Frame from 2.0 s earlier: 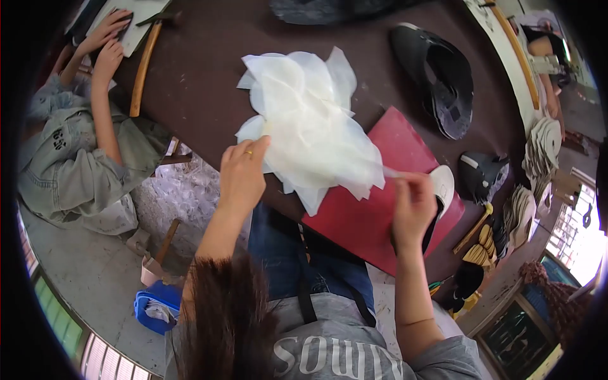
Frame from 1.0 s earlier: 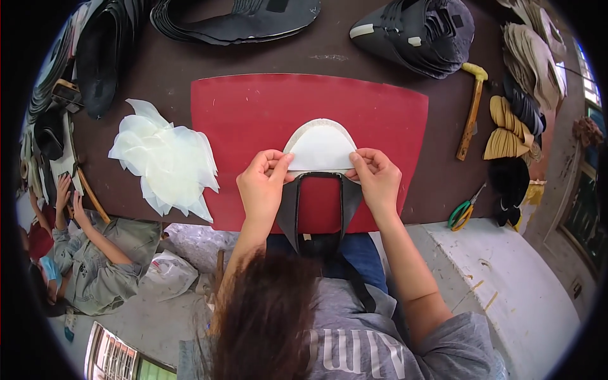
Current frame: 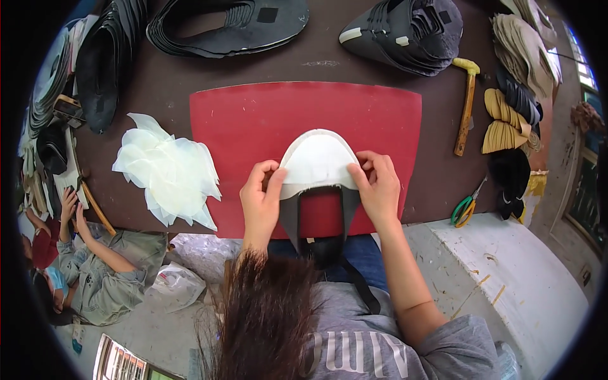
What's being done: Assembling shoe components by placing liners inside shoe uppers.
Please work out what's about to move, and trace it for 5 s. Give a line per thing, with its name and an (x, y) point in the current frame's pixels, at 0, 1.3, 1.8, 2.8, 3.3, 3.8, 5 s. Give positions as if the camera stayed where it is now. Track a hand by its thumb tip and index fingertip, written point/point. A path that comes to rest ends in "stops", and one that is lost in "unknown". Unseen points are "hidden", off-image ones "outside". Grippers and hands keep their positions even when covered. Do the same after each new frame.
black shoe upper with pale toe lining: (320, 196) (412, 48) stops
black shoe upper with pale toe lining: (231, 23) (220, 26) (234, 32) (257, 209) (257, 209) (257, 209) (314, 183)
translucent white toe liner: hidden hidden hidden (159, 223) (159, 221) (185, 245) (313, 136)
left hand: (284, 167)/(279, 164) (265, 203)/(270, 193) (265, 219)/(269, 211) (158, 236)/(151, 228) (150, 220)/(147, 211) (151, 209)/(152, 203) (284, 144)/(280, 150)
right hand: (355, 165)/(363, 163) (245, 72)/(233, 47) (274, 52)/(271, 42) (162, 208)/(148, 201) (160, 211)/(152, 209) (198, 255)/(193, 252) (346, 144)/(345, 142)

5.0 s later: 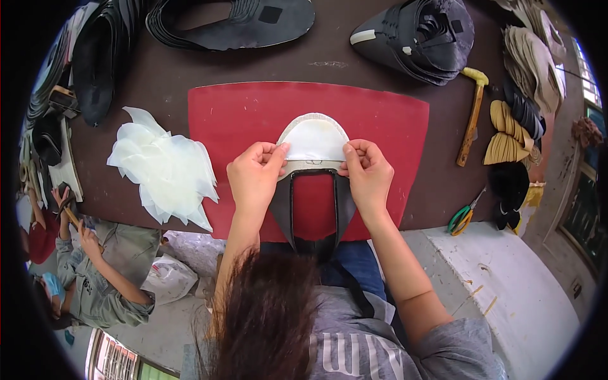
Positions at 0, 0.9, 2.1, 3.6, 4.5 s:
black shoe upper with pale toe lining: (313, 188) (323, 200) (418, 40) stops
black shoe upper with pale toe lining: (233, 21) (233, 21) (233, 21) (233, 21) (310, 179)
translucent white toe liner: (314, 140) (314, 159) hidden hidden hidden
translucent white toe liner: hidden hidden hidden (155, 214) (324, 155)
left hand: (283, 148)/(280, 153) (284, 180)/(279, 165) (281, 194)/(287, 178) (146, 217)/(140, 205) (258, 181)/(254, 162)
right hand: (348, 149)/(348, 147) (351, 154)/(360, 155) (425, 15)/(432, 31) (155, 199)/(149, 197) (354, 186)/(358, 179)

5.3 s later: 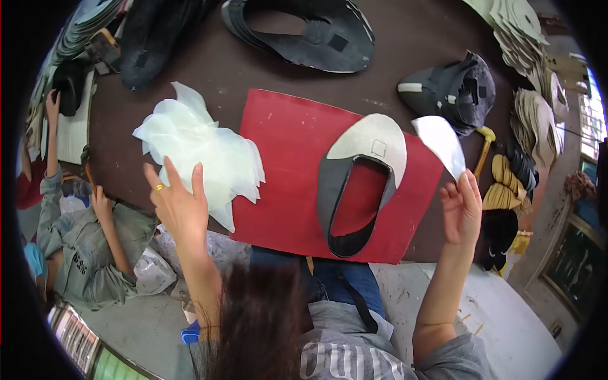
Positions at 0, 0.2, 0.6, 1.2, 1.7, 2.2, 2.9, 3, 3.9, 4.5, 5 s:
black shoe upper with pale toe lining: (361, 185) (361, 185) (346, 215) (341, 214) (341, 219) (349, 221) (356, 203) (368, 204) (441, 98) stops
black shoe upper with pale toe lining: (300, 31) (300, 31) (300, 31) (300, 31) (300, 31) (300, 31) (300, 31) (300, 31) (265, 28) (237, 228) (237, 228)
translucent white toe liner: (441, 142) (427, 140) (351, 189) (342, 175) (341, 181) (354, 182) (357, 157) (361, 153) hidden hidden hidden
translucent white toe liner: hidden hidden hidden hidden hidden hidden hidden hidden (198, 179) (198, 179) (191, 136)
left hand: (195, 170)/(168, 159) (344, 176)/(345, 149) (325, 196)/(325, 186) (318, 182)/(312, 188) (315, 191)/(301, 187) (316, 199)/(323, 191) (309, 186)/(322, 172) (310, 181)/(325, 167) (288, 230)/(295, 212) (207, 239)/(205, 228) (192, 218)/(184, 207)
right hand: (464, 177)/(461, 170) (452, 167)/(450, 160) (382, 190)/(380, 183) (370, 187)/(371, 184) (376, 191)/(382, 188) (390, 188)/(386, 182) (394, 231)/(381, 216) (413, 244)/(412, 221) (362, 47)/(351, 28) (196, 185)/(185, 171) (181, 142)/(172, 129)

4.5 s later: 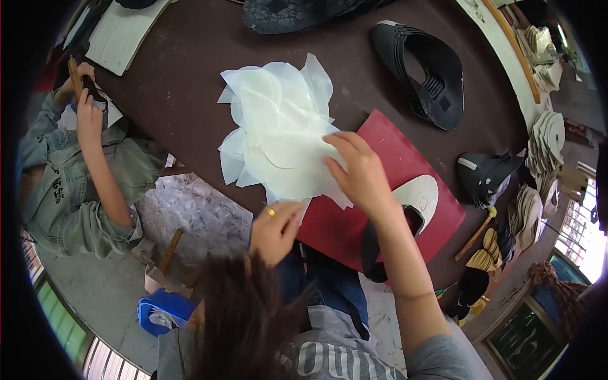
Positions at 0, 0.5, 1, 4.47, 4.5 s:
black shoe upper with pale toe lining: (401, 223) (401, 223) (414, 226) (484, 181) (484, 181)
translucent white toe liner: (296, 152) (349, 115) (426, 207) hidden hidden
left hand: (301, 221)/(305, 209) (279, 191)/(277, 175) (410, 215)/(408, 206) (372, 236)/(377, 223) (370, 236)/(376, 223)
right hand: (330, 163)/(327, 143) (374, 122)/(378, 106) (451, 220)/(448, 215) (449, 122)/(458, 103) (440, 116)/(447, 98)

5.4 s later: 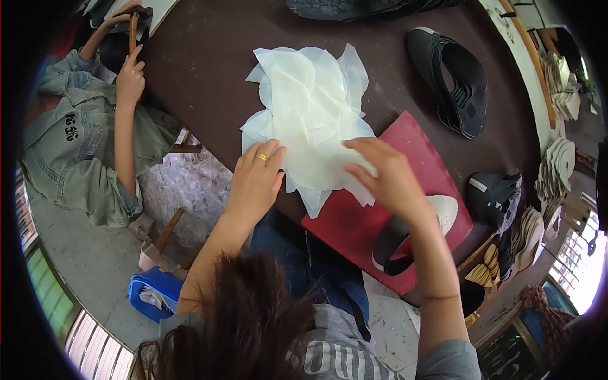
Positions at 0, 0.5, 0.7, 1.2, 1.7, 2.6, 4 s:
black shoe upper with pale toe lining: (414, 234) (414, 234) (414, 234) (414, 234) (414, 234) (414, 234) (402, 235)
translucent white toe liner: (296, 133) (280, 134) (229, 81) (331, 118) (342, 142) (482, 245) (430, 208)
left hand: (281, 167)/(283, 150) (260, 143)/(260, 139) (195, 98)/(200, 95) (322, 168)/(322, 149) (320, 109)/(325, 97) (345, 85)/(333, 69) (420, 208)/(412, 208)
right hand: (355, 171)/(353, 146) (292, 195)/(295, 167) (297, 196)/(298, 168) (353, 165)/(353, 146) (358, 167)/(358, 158) (487, 249)/(488, 243) (436, 222)/(436, 220)

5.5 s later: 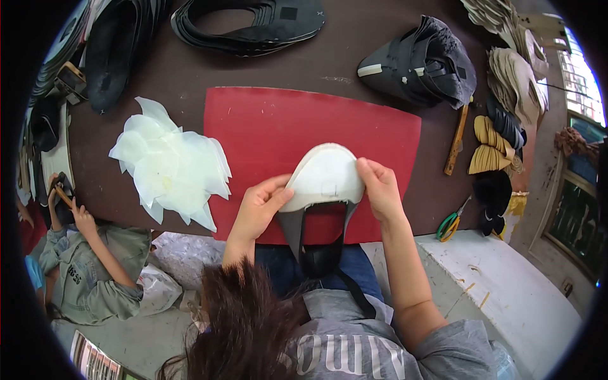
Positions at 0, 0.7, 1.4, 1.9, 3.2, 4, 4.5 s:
black shoe upper with pale toe lining: (323, 207) (411, 63) (417, 71) stops
black shoe upper with pale toe lining: (249, 21) (249, 21) (225, 37) (234, 243) (307, 201) (322, 193) (322, 199)
translucent white toe liner: hidden hidden hidden hidden (316, 174) (318, 154) (316, 159)
left hand: (268, 180)/(286, 170) (277, 201)/(284, 187) (259, 216)/(269, 204) (152, 235)/(146, 230) (288, 195)/(286, 184) (296, 165)/(291, 176) (285, 174)/(274, 178)
right hand: (355, 169)/(350, 166) (426, 46)/(431, 49) (267, 33)/(264, 32) (209, 187)/(197, 179) (344, 174)/(336, 164) (345, 155)/(348, 157) (348, 159)/(360, 159)

